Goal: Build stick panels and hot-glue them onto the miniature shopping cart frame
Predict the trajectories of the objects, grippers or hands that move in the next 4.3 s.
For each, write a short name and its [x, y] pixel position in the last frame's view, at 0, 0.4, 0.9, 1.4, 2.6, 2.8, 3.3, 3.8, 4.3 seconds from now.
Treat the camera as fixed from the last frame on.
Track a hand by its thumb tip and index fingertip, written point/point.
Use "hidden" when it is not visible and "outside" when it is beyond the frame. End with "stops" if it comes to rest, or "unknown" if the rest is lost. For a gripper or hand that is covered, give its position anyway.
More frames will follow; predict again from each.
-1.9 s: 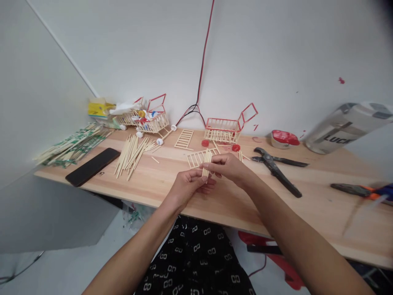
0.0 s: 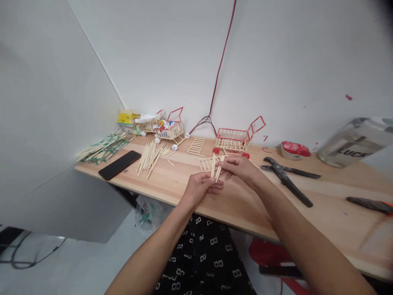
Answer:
pair of thin wooden sticks: [213, 166] [194, 161] [188, 163] stops
short wooden stick: [220, 169] [225, 162] [224, 163] [225, 163] [229, 158] [228, 159] [227, 159] [230, 158] [231, 157]
short wooden stick: [219, 168] [224, 162] [223, 162] [224, 162] [227, 157] [225, 158] [225, 159] [228, 158] [230, 157]
left hand: [220, 178]/[219, 181] [193, 172]/[190, 173] [182, 165]/[181, 167] [217, 176]/[215, 172] [228, 160]/[229, 165] [226, 160]/[228, 165] [227, 161]/[229, 166] [227, 164]/[230, 167] [226, 168]/[226, 172]
right hand: [217, 164]/[218, 169] [224, 157]/[222, 161] [224, 156]/[221, 161] [224, 156]/[220, 159] [229, 152]/[228, 160] [229, 152]/[229, 161] [227, 154]/[223, 158] [228, 153]/[227, 158] [231, 151]/[231, 157]

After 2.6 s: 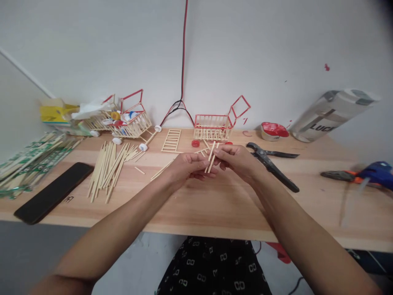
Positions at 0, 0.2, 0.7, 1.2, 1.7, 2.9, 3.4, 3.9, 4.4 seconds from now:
left hand: [213, 162]/[214, 166] [210, 163]/[213, 167] [212, 164]/[214, 166] [213, 169]/[216, 168] [211, 171]/[212, 176] [212, 166]/[212, 168] [214, 173]/[213, 175] [216, 171]/[216, 169] [209, 163]/[209, 169]
right hand: [213, 150]/[212, 159] [212, 151]/[213, 160] [210, 153]/[206, 157] [212, 151]/[210, 156] [215, 149]/[214, 155] [205, 158]/[213, 166] [216, 149]/[215, 155] [210, 153]/[213, 162] [204, 155]/[209, 164]

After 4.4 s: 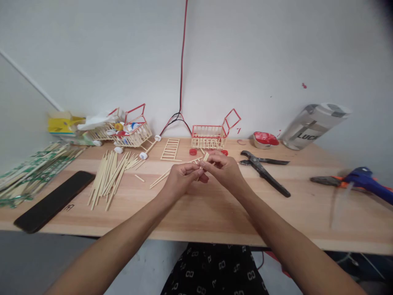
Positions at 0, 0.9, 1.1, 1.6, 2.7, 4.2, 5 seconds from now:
black ratchet cutter: [263, 169] [261, 165] [275, 156] [226, 165] [249, 161] [242, 178] [248, 185]
short wooden stick: [204, 162] [208, 172] [206, 169] [187, 156] [209, 168] [217, 178] [224, 189]
short wooden stick: [202, 161] [206, 171] [204, 168] [185, 156] [206, 168] [215, 177] [219, 186]
left hand: [206, 170]/[206, 176] [210, 177]/[211, 180] [209, 174]/[210, 177] [191, 158]/[193, 159] [209, 176]/[214, 181] [215, 188]/[217, 195] [222, 198]/[222, 196]
right hand: [201, 163]/[206, 171] [265, 176]/[269, 171] [285, 168]/[288, 163] [222, 183]/[214, 170] [247, 176]/[239, 166] [248, 193]/[246, 191] [255, 197]/[261, 198]

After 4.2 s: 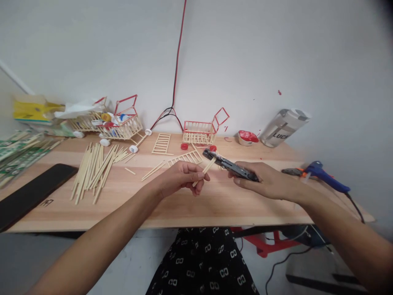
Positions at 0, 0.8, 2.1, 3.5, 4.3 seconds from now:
black ratchet cutter: [230, 166] [233, 172] [230, 172] [238, 185] [249, 181]
short wooden stick: [208, 167] [214, 177] [213, 170] [223, 180] [240, 176]
short wooden stick: [206, 166] [210, 175] hidden hidden [195, 180]
left hand: [207, 175]/[208, 183] [212, 184]/[211, 184] [213, 170]/[213, 179] [225, 183]/[224, 188] [240, 180]/[241, 185]
right hand: [234, 180]/[232, 179] [239, 183]/[244, 184] [235, 184]/[235, 181] [236, 198]/[246, 205] [252, 194]/[260, 211]

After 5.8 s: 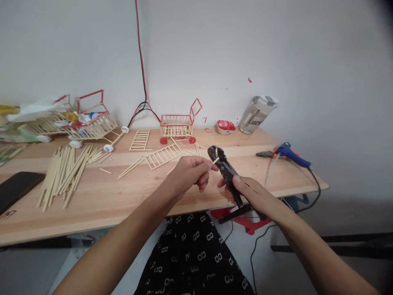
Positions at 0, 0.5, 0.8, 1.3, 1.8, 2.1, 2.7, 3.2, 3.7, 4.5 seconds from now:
black ratchet cutter: [225, 170] [221, 170] [220, 173] [219, 178] [218, 178] [219, 178] [228, 170] [245, 150] [227, 139] [231, 139]
short wooden stick: [214, 162] [209, 165] [206, 169] [205, 172] [204, 172] [204, 172] [214, 165] [207, 159] [178, 161] [178, 158]
short wooden stick: [170, 172] [170, 172] [170, 172] [170, 172] [170, 172] [170, 172] [170, 172] hidden hidden [179, 165]
left hand: [214, 165]/[219, 171] [210, 168]/[215, 171] [207, 173]/[210, 172] [207, 175]/[208, 178] [205, 177]/[207, 173] [206, 176]/[208, 173] [217, 168]/[219, 165] [211, 158]/[212, 160] [177, 163]/[175, 167] [183, 159]/[181, 156]
right hand: [231, 176]/[222, 189] [224, 183]/[220, 188] [219, 187]/[219, 182] [218, 193]/[224, 192] [217, 192]/[228, 199] [218, 191]/[230, 199] [227, 181]/[236, 190] [248, 147]/[239, 164] [231, 132]/[219, 147] [234, 137]/[220, 149]

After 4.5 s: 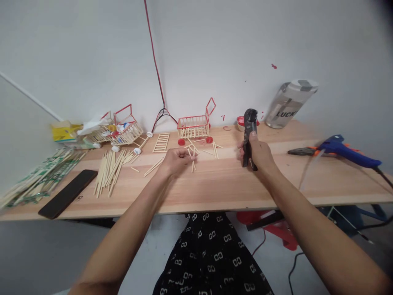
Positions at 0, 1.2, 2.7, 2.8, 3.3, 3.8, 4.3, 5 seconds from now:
black ratchet cutter: [250, 136] [212, 129] [208, 138] [207, 138] [208, 137] [210, 138] [210, 138] [224, 130]
short wooden stick: [193, 158] [206, 155] [205, 161] [206, 162] [206, 163] [205, 162] [205, 162] [198, 163]
short wooden stick: [193, 165] [205, 157] [203, 161] [203, 162] [205, 163] [203, 162] [203, 163] [196, 163]
left hand: [198, 158]/[196, 156] [214, 155]/[211, 154] [210, 160]/[208, 163] [211, 161]/[208, 163] [210, 160]/[209, 162] [209, 160]/[209, 161] [209, 160]/[208, 162] [197, 166]/[198, 166]
right hand: [253, 133]/[239, 147] [206, 147]/[210, 149] [204, 153]/[208, 154] [204, 153]/[208, 155] [205, 152]/[208, 154] [206, 153]/[201, 148] [205, 153]/[202, 149] [214, 141]/[212, 139]

